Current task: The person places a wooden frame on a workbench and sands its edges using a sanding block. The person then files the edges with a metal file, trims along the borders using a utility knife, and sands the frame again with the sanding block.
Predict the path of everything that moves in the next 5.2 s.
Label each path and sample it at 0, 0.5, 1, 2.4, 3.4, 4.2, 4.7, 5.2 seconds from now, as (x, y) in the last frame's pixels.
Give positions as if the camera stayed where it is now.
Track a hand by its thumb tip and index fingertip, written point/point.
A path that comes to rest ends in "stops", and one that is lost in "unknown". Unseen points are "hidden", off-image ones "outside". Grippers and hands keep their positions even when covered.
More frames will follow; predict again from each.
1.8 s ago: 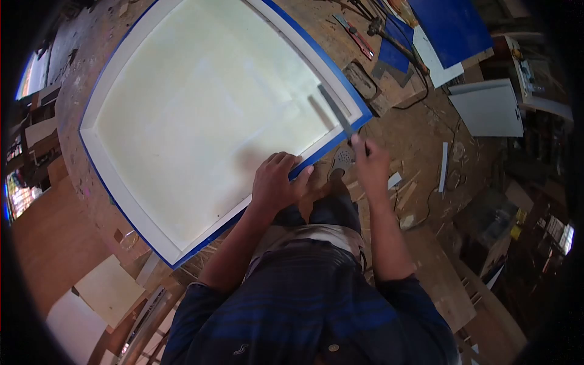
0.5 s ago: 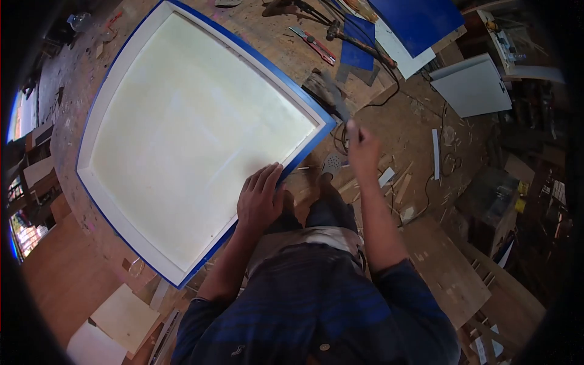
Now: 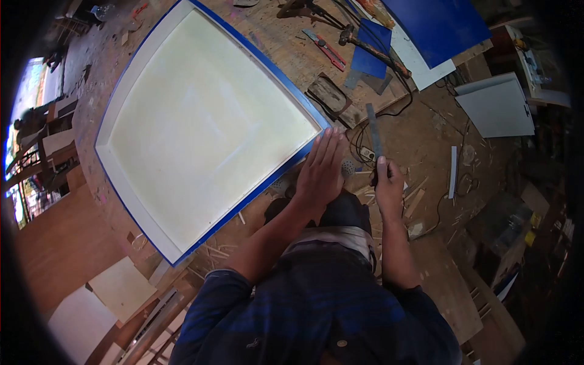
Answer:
flat metal file with black handle: (375, 139) (269, 193) (282, 149) (247, 203) (248, 199) (270, 174) (261, 180) (223, 224)
left hand: (338, 169)/(339, 136) (230, 218)/(223, 201) (230, 215)/(227, 199) (225, 214)/(226, 207) (227, 216)/(227, 209) (227, 214)/(226, 208) (228, 215)/(226, 209) (207, 236)/(208, 226)
right hand: (380, 157)/(374, 169) (285, 205)/(296, 207) (290, 170)/(300, 178) (257, 215)/(270, 221) (255, 214)/(267, 222) (272, 196)/(284, 204) (262, 202)/(271, 211) (229, 242)/(237, 250)

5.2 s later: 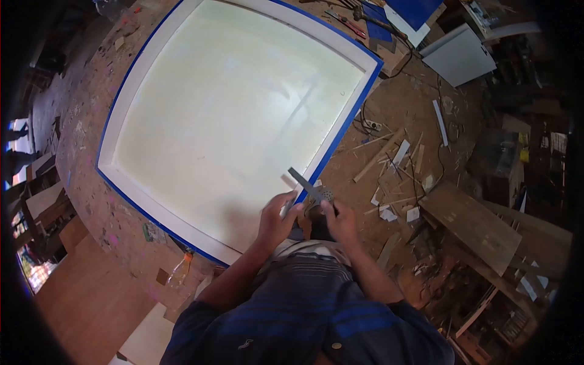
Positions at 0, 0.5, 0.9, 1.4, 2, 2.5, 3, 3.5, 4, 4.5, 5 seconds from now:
flat metal file with black handle: (308, 187) (316, 166) (322, 156) (304, 182) (299, 195) (290, 227) (291, 206) (279, 224) (278, 237) (292, 204) (280, 230)
left hand: (299, 204)/(294, 194) (294, 215)/(288, 206) (294, 216)/(289, 207) (285, 230)/(281, 214) (267, 257)/(265, 245) (266, 258)/(263, 245) (268, 261)/(266, 248) (267, 261)/(264, 248) (266, 261)/(264, 250) (266, 260)/(263, 249) (264, 265)/(262, 253)
right hand: (324, 202)/(330, 213) (329, 184)/(333, 193) (335, 177)/(339, 187) (320, 198)/(324, 206) (311, 212)/(316, 216) (302, 238)/(309, 243) (301, 225)/(306, 231) (290, 239)/(297, 242) (291, 252)/(297, 253) (299, 224)/(303, 226) (292, 245)/(299, 246)

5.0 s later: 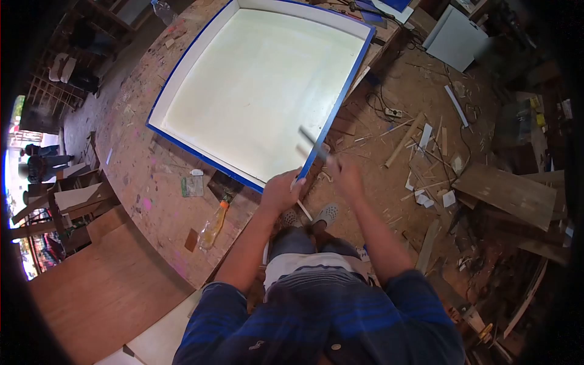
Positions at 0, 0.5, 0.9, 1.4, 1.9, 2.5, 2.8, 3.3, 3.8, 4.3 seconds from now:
flat metal file with black handle: (317, 146) (301, 195) (301, 192) (296, 181) (296, 180) (287, 186) (292, 181) (296, 184) (293, 181) (340, 201)
left hand: (304, 180)/(301, 172) (281, 164)/(268, 175) (279, 162)/(268, 173) (276, 162)/(268, 173) (275, 162)/(270, 159) (273, 161)/(270, 157) (273, 161)/(270, 156) (273, 162)/(271, 157) (273, 163)/(270, 159) (296, 202)/(292, 185)
right hand: (329, 158)/(336, 168) (313, 207)/(319, 216) (312, 198)/(320, 207) (303, 192)/(310, 200) (304, 192)/(310, 200) (296, 200)/(304, 205) (300, 194)/(306, 203) (305, 196)/(312, 205) (303, 192)/(309, 200) (343, 215)/(341, 225)

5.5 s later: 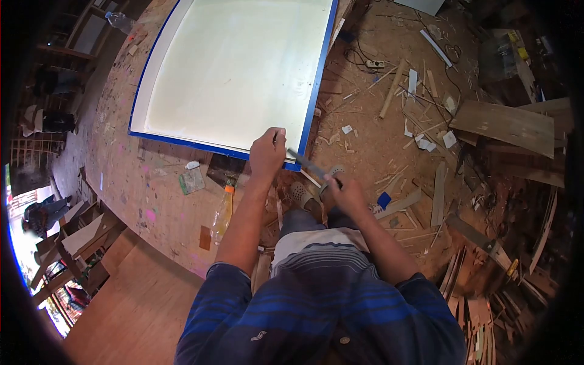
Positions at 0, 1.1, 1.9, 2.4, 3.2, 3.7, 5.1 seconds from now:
flat metal file with black handle: (312, 167) (306, 121) (318, 83) (320, 76) (398, 47) (388, 13) (387, 11)
left hand: (283, 130)/(282, 133) (308, 145)/(265, 109) (312, 141)/(272, 106) (312, 139)/(279, 106) outside outside outside
right hand: (326, 178)/(333, 183) (321, 133)/(328, 142) (333, 80)/(333, 82) (334, 73)/(336, 78) (404, 51)/(405, 61) (397, 16)/(400, 25) (398, 12)/(404, 22)

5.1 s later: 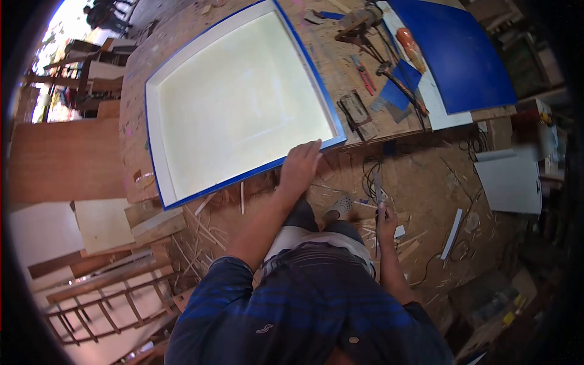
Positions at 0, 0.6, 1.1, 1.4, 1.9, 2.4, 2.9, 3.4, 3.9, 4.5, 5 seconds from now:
flat metal file with black handle: (379, 190) (382, 173) (362, 167) (350, 157) (329, 160) (187, 181) (167, 204) (171, 204) (171, 204) (174, 202) (188, 194)
left hand: (321, 159)/(318, 141) (211, 193)/(204, 188) (185, 205)/(180, 200) (180, 204)/(177, 199) (181, 206)/(180, 199) (167, 212)/(162, 206) (170, 210)/(161, 201) (167, 206)/(158, 194) (171, 206)/(159, 194) (170, 205)/(161, 193) (177, 207)/(169, 198)
right hand: (382, 203)/(378, 215) (385, 188)/(382, 198) (361, 176)/(358, 189) (345, 163)/(346, 176) (318, 166)/(328, 168) (189, 191)/(193, 182) (166, 207)/(169, 201) (168, 207)/(174, 203) (169, 207)/(174, 202) (171, 204)/(178, 201) (185, 196)/(190, 191)

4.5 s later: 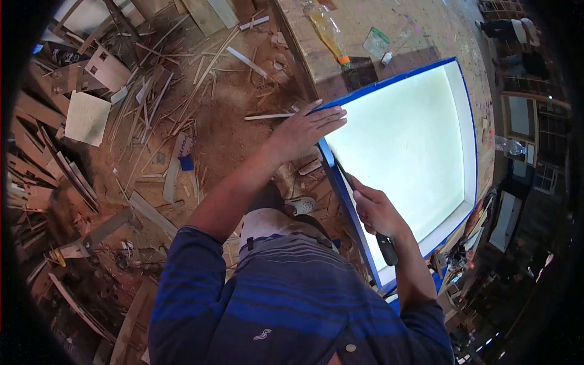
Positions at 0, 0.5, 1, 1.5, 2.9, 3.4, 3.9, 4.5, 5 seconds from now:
flat metal file with black handle: (348, 180) (354, 195) (393, 226) (390, 236) (344, 178) (345, 181) (348, 184) (350, 190) (354, 194)
left hand: (322, 134)/(344, 120) (320, 149)/(336, 135) (338, 190)/(342, 177) (338, 192)/(344, 176) (328, 162)/(334, 159) (327, 164)/(329, 163) (335, 168)/(335, 167) (332, 173)/(337, 168) (335, 177)/(340, 172)
right hand: (352, 189)/(344, 175) (359, 205)/(354, 190) (388, 237)/(394, 221) (384, 246)/(391, 231) (349, 190)/(344, 174) (349, 190)/(343, 173) (351, 196)/(345, 180) (354, 199)/(346, 186) (359, 201)/(351, 185)

